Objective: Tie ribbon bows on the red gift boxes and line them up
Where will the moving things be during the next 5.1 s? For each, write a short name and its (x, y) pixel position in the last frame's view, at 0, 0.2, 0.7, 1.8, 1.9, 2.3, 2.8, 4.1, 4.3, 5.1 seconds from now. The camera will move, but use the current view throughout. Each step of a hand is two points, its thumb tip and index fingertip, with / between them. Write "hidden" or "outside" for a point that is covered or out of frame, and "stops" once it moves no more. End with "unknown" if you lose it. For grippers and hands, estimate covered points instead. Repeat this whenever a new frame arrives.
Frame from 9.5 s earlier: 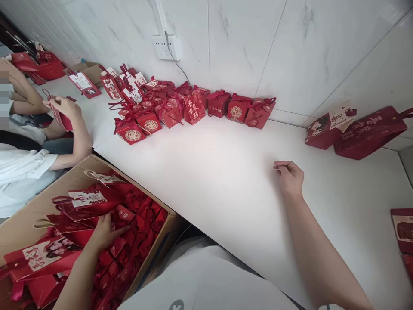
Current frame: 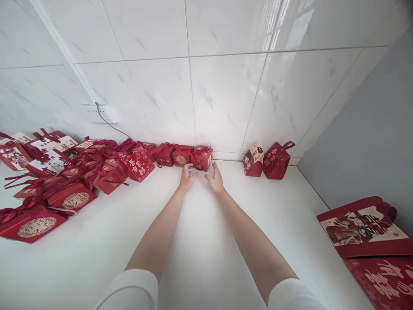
red gift box with ribbon bow, cord handles and cream label: (203, 158) (201, 159) (206, 159) (238, 207) (241, 211) (241, 211) (227, 216) stops
left hand: (197, 173)/(193, 164) (197, 171)/(189, 160) (200, 175)/(199, 167) (237, 216)/(240, 209) (229, 200)/(233, 193) (225, 191)/(225, 189) (216, 200)/(213, 204) (229, 204)/(223, 204) (230, 206)/(223, 205) (231, 208)/(222, 204)
right hand: (206, 175)/(214, 162) (205, 176)/(212, 162) (219, 168)/(223, 164) (258, 174)/(253, 177) (266, 177)/(261, 179) (256, 191)/(254, 194) (239, 201)/(245, 214) (243, 215)/(258, 230) (251, 221)/(263, 232) (259, 243)/(257, 243)

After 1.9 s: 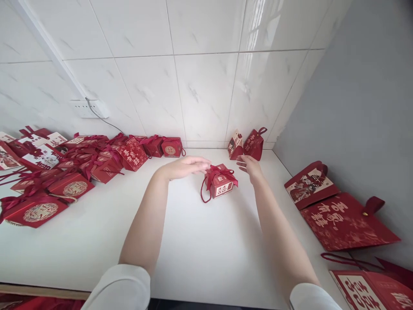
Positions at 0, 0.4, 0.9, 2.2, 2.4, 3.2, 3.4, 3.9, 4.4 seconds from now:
red gift box with ribbon bow, cord handles and cream label: (220, 181) (220, 181) (209, 184) (209, 186) stops
left hand: (208, 167)/(213, 165) (209, 168)/(208, 166) (201, 174)/(200, 179) (212, 177)/(207, 179) (213, 178)/(208, 179) (213, 180)/(207, 179) (211, 189)/(209, 181) (214, 181)/(210, 179) (214, 182)/(209, 178)
right hand: (241, 156)/(239, 158) (231, 163)/(230, 167) (219, 173)/(224, 182) (222, 182)/(233, 191) (229, 188)/(238, 194) (233, 199)/(232, 200) (230, 173)/(228, 172) (224, 173)/(224, 163) (230, 180)/(227, 175)

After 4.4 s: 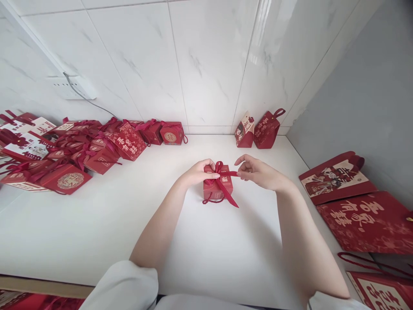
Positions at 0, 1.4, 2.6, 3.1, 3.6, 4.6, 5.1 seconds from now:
left hand: (220, 176)/(214, 171) (207, 178)/(211, 172) (206, 178)/(202, 183) (216, 182)/(198, 180) (217, 184)/(199, 181) (215, 183)/(195, 175) (216, 182)/(196, 177)
right hand: (239, 174)/(236, 168) (231, 172)/(232, 184) (222, 176)/(220, 183) (222, 167)/(220, 180) (227, 159)/(224, 177) (199, 212)/(200, 203) (218, 210)/(224, 221)

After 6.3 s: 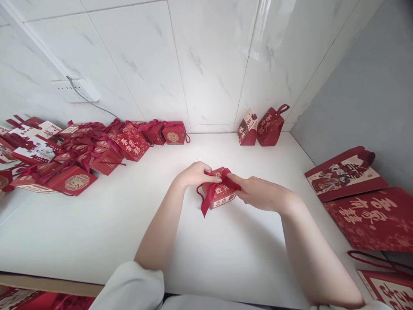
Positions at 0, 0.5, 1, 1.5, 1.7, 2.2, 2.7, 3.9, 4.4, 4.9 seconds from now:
red gift box with ribbon bow, cord handles and cream label: (219, 189) (218, 187) (216, 185) (219, 175) (223, 168) (225, 164) (219, 167) (216, 171) (219, 171) (223, 172)
left hand: (222, 181)/(209, 182) (220, 181)/(203, 180) (208, 161)/(208, 163) (202, 178)/(205, 174) (206, 168)/(208, 165) (196, 160)/(194, 158) (183, 160)/(183, 156) (177, 163)/(175, 162) (214, 175)/(216, 168) (216, 177)/(209, 157)
right hand: (239, 190)/(227, 181) (240, 187)/(228, 172) (245, 182)/(236, 162) (224, 188)/(222, 158) (224, 177)/(224, 157) (229, 168)/(230, 154) (233, 173)/(228, 162) (251, 162)/(249, 158) (224, 184)/(222, 163) (229, 171)/(223, 166)

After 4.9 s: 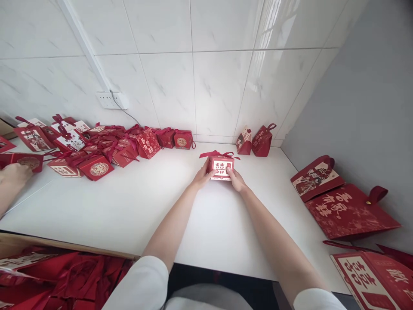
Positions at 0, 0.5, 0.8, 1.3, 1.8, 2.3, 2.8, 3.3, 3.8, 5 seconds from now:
red gift box with ribbon bow, cord handles and cream label: (222, 168) (216, 164) (217, 164) (219, 161) (217, 158) (220, 160) (216, 160) stops
left hand: (216, 170)/(211, 156) (208, 162)/(210, 157) (209, 163)/(211, 156) (210, 163)/(205, 154) (209, 162)/(211, 154) (216, 165)/(215, 157) (209, 157)/(214, 153) (209, 159)/(209, 152) (207, 162)/(209, 150) unknown
right hand: (227, 168)/(222, 166) (224, 168)/(224, 159) (225, 167)/(226, 160) (228, 163)/(225, 160) (224, 165)/(228, 155) (225, 164)/(229, 155) (225, 164)/(227, 153) (225, 165)/(226, 153) (229, 164)/(226, 158) (219, 175)/(233, 151)

